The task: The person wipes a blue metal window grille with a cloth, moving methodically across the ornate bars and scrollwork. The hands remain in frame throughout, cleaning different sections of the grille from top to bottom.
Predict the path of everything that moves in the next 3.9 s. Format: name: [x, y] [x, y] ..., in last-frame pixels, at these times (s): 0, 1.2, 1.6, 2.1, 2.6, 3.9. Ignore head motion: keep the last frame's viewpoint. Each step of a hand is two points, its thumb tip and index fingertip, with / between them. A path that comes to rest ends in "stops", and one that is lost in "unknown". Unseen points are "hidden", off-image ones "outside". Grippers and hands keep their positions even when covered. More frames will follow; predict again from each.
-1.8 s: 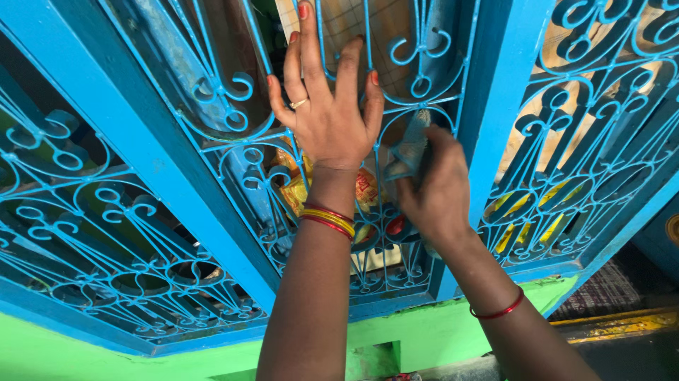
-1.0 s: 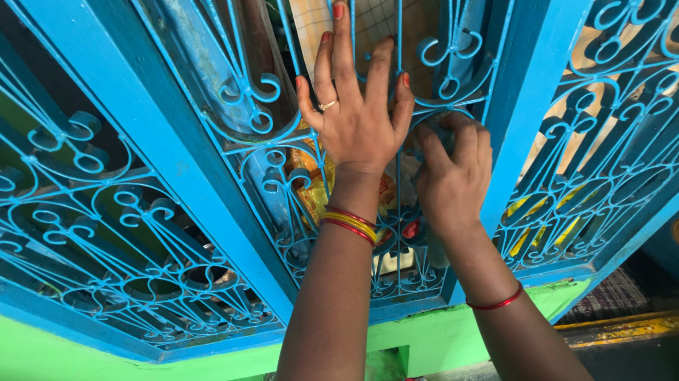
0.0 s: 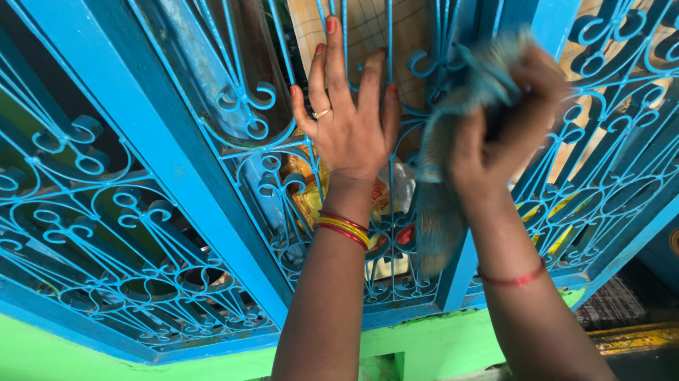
light blue cleaning cloth: [462, 111] [450, 170] [460, 144] [458, 159] [448, 152] [371, 153]
left hand: [390, 85]/[378, 55] [379, 93]/[384, 59] [380, 96]/[382, 59] [378, 92]/[381, 55] [373, 85]/[369, 45] [277, 104]/[235, 52]
right hand: [472, 101]/[515, 70] [424, 181]/[424, 152] [396, 146]/[416, 99] [456, 162]/[450, 140] [425, 145]/[433, 107] [356, 146]/[366, 122]

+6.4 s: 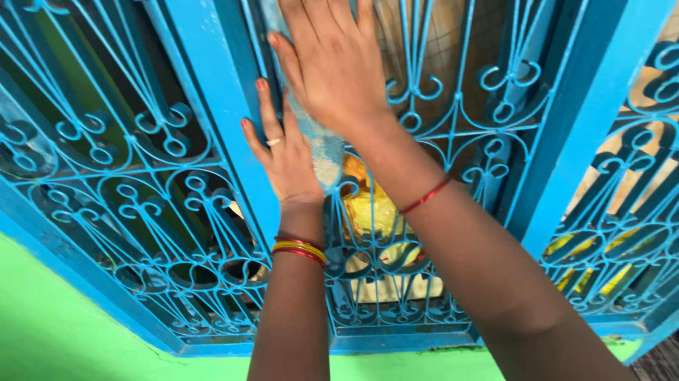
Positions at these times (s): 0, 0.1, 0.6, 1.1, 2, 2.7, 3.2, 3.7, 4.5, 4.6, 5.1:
light blue cleaning cloth: [316, 111] [303, 94] [400, 220] [659, 68] [583, 112] [593, 125] [600, 134] [567, 290] [597, 276] [581, 284] [644, 257]
left hand: [304, 126]/[284, 84] [309, 123]/[293, 80] [410, 269]/[393, 224] [596, 6]/outside [520, 31]/outside [522, 47]/[521, 6] [528, 101]/[514, 76] [561, 228]/[570, 202] [554, 237]/[565, 210] [552, 236]/[566, 210] [547, 238]/[552, 213]
right hand: [282, 47]/outside [301, 93]/[299, 27] [407, 247]/[398, 234] [553, 16]/outside [520, 105]/[585, 42] unknown

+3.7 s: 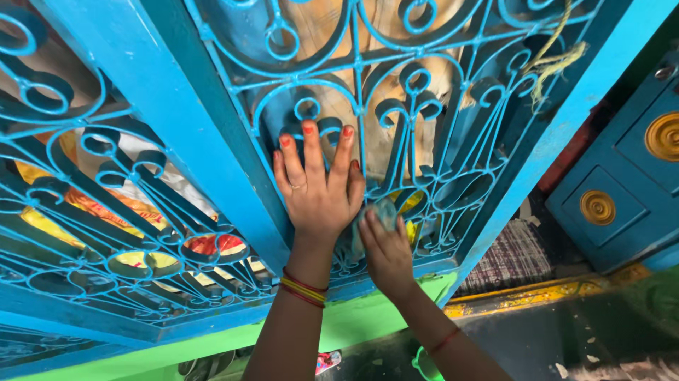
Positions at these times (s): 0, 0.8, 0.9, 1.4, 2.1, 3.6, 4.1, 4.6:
light blue cleaning cloth: [377, 222] [393, 207] [388, 215] [409, 188] [393, 206] [371, 215] [385, 266] [330, 244]
left hand: [351, 162]/[348, 131] [344, 171]/[345, 141] [341, 171]/[344, 141] [339, 173]/[341, 145] [346, 173]/[343, 151] [343, 248]/[328, 221] [343, 259]/[339, 232] [297, 217]/[290, 195]
right hand: [371, 240]/[363, 218] [370, 204]/[374, 177] [371, 219]/[371, 200] [426, 171]/[445, 163] [374, 227]/[376, 209] [356, 208]/[384, 194] [367, 281]/[365, 257] [300, 252]/[297, 228]

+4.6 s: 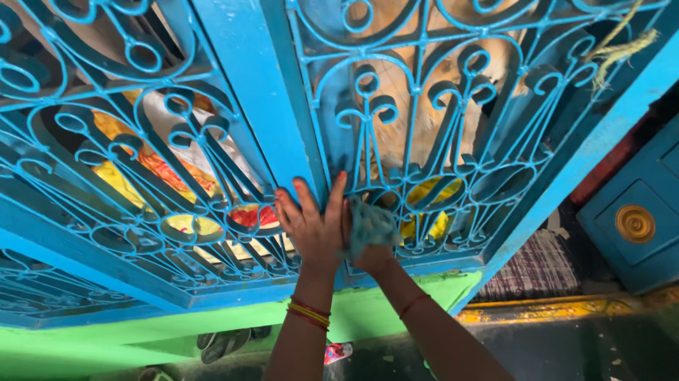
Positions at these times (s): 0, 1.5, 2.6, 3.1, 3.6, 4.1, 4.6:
light blue cleaning cloth: [370, 225] [377, 274] [399, 258] [444, 254] [420, 261] [435, 259] [444, 275]
left hand: [344, 193]/[339, 169] [342, 193]/[344, 174] [411, 199]/[414, 173] [409, 201]/[411, 175] [399, 198]/[400, 176] [393, 196]/[393, 176] [389, 199]/[392, 178]
right hand: [338, 231]/[338, 206] [359, 290]/[362, 274] [386, 270]/[395, 266] [445, 256]/[453, 253] [425, 267]/[435, 254] [428, 270]/[440, 254] [450, 267]/[454, 256]

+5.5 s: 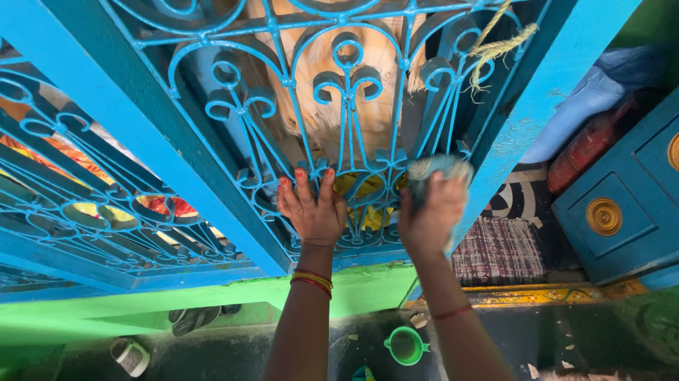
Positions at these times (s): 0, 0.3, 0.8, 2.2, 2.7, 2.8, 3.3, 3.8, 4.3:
light blue cleaning cloth: [437, 177] [425, 198] [421, 170] hidden outside outside outside outside [363, 141]
left hand: [332, 191]/[330, 171] [331, 190]/[329, 171] [332, 192]/[330, 172] outside outside outside outside outside outside
right hand: [412, 196]/[435, 182] [402, 212]/[414, 201] [381, 145]/[408, 109] unknown

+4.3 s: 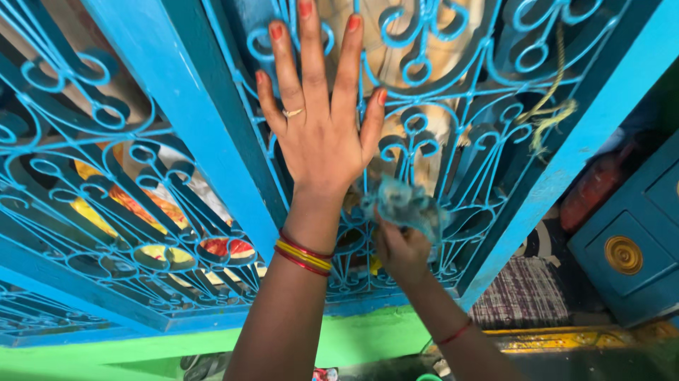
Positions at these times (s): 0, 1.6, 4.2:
light blue cleaning cloth: [405, 208] [386, 101] hidden
left hand: [381, 85]/[353, 25] [352, 159]/[326, 127] outside
right hand: [381, 227]/[378, 208] [330, 94]/[360, 34] outside

